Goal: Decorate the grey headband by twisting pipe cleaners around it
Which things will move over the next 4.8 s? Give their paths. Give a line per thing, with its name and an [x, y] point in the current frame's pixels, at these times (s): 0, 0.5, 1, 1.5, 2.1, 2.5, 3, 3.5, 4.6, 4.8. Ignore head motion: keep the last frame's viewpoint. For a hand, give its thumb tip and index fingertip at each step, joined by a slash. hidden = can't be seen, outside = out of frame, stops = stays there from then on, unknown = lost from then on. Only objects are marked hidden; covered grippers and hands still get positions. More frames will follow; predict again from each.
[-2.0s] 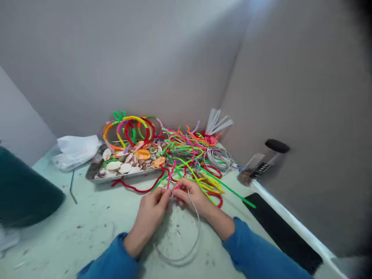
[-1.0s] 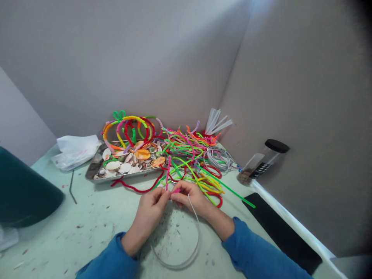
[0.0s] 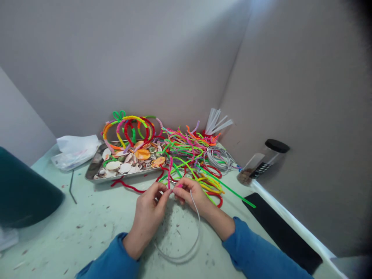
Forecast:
grey headband: [200, 226] [201, 224] [201, 226] [202, 227] [198, 223] [192, 221] [189, 216] [187, 212] [195, 215] [195, 215]
left hand: [169, 192]/[168, 194] [169, 194]/[175, 188] [170, 194]/[175, 189] [170, 195]/[175, 191] [167, 190]/[170, 190] [168, 189]/[170, 191] [170, 190]/[170, 196] [170, 190]/[173, 191] [167, 192]/[172, 192] [166, 192]/[171, 194]
right hand: [173, 190]/[177, 192] [175, 188]/[179, 191] [174, 190]/[178, 192] [174, 191]/[177, 192] [172, 192]/[169, 194] [175, 190]/[174, 189] [176, 187]/[176, 192] [176, 185]/[177, 191] [172, 190]/[172, 196] [173, 188]/[173, 200]

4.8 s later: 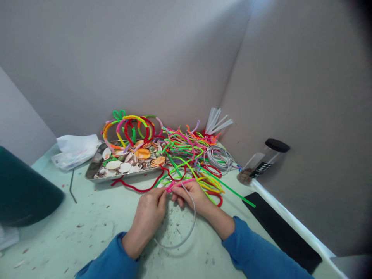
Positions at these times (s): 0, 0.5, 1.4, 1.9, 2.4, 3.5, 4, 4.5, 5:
grey headband: [195, 215] [194, 215] [193, 218] [192, 217] [193, 216] [198, 222] [199, 224] stops
pink pipe cleaner: [175, 185] [174, 185] [172, 186] [171, 187] [164, 185] [163, 195] [164, 193] [164, 188] [165, 188]
left hand: [166, 192]/[171, 194] [165, 192]/[170, 195] [164, 194]/[167, 196] [165, 193]/[168, 196] [163, 192]/[165, 201] [167, 193]/[171, 196] [169, 191]/[173, 196] [170, 192]/[168, 201] unknown
right hand: [173, 187]/[173, 200] [174, 188]/[172, 198] [172, 190]/[167, 194] [174, 186]/[169, 179] [177, 185]/[172, 179] [173, 187]/[174, 190] [172, 189]/[174, 190] [172, 192]/[174, 195] [172, 193]/[175, 195]

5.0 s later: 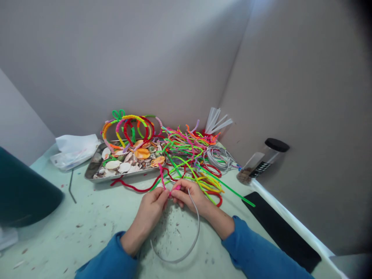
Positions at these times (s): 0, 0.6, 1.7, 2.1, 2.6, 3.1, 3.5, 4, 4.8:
pink pipe cleaner: [164, 188] [167, 184] [169, 185] [170, 186] [169, 187] [171, 187] [171, 187] stops
right hand: [171, 192]/[174, 195] [170, 195]/[173, 195] [175, 185]/[174, 193] [175, 183]/[174, 192] [174, 185]/[174, 193] [174, 186]/[174, 193] [175, 186]/[174, 192] [174, 186]/[174, 192] [173, 188]/[172, 189]

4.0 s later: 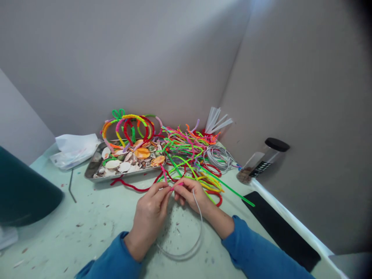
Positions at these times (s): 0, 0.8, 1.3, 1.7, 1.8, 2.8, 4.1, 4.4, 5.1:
grey headband: [202, 222] [204, 223] [194, 217] [179, 205] [175, 207] [194, 215] [202, 223] [203, 225] [205, 225]
pink pipe cleaner: [171, 187] [173, 185] [170, 183] [170, 184] [169, 184] [176, 202] stops
left hand: [168, 193]/[173, 189] [166, 195]/[170, 189] [167, 189]/[168, 190] [170, 189]/[169, 196] [169, 189]/[169, 196] [173, 195]/[174, 202] [172, 200]/[172, 202] [171, 199]/[170, 201] [171, 200]/[168, 203]
right hand: [175, 186]/[174, 192] [174, 188]/[173, 190] [172, 196]/[176, 202] [175, 195]/[179, 204] [175, 193]/[178, 205] [173, 189]/[176, 194] [172, 190]/[176, 195] stops

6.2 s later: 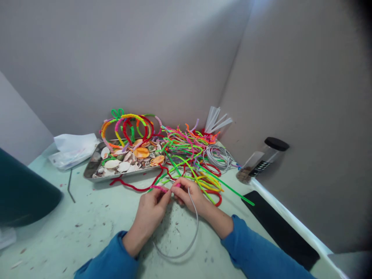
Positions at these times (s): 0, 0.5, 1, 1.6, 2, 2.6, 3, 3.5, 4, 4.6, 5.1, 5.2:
pink pipe cleaner: [164, 189] [164, 190] [163, 189] [163, 189] [164, 187] [164, 187] [163, 188] [162, 188] [163, 188] [169, 187] stops
left hand: [171, 192]/[169, 200] [173, 191]/[169, 204] [172, 190]/[171, 203] [173, 192]/[169, 204] [173, 188]/[169, 201] [172, 188]/[165, 199] [171, 190]/[164, 200] [172, 189]/[165, 200] [171, 189]/[166, 202] [168, 188]/[166, 189] [167, 192]/[173, 185] [168, 192]/[173, 186]

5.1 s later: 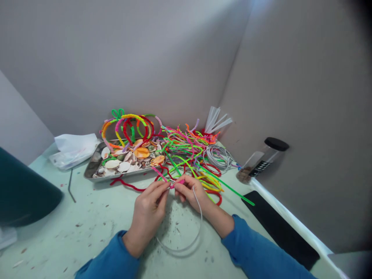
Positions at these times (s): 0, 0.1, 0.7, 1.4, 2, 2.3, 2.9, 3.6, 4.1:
grey headband: [202, 218] [202, 219] [202, 222] [204, 221] [205, 220] [192, 215] [173, 204] [200, 218] [200, 217]
pink pipe cleaner: [170, 185] [171, 186] [175, 184] [176, 184] [174, 184] [169, 182] [168, 185] [175, 199] [173, 201]
left hand: [167, 192]/[173, 185] [167, 192]/[173, 186] [169, 193]/[174, 188] [167, 193]/[173, 188] [166, 194]/[170, 188] [165, 187]/[166, 186] [168, 187]/[168, 188] [174, 192]/[174, 196] [173, 193]/[172, 199]
right hand: [175, 184]/[175, 188] [175, 185]/[175, 189] [173, 187]/[175, 190] [173, 188]/[174, 188] [171, 190]/[172, 189] [170, 196]/[170, 198] [171, 193]/[172, 198] [174, 187]/[175, 189] [173, 188]/[174, 190]

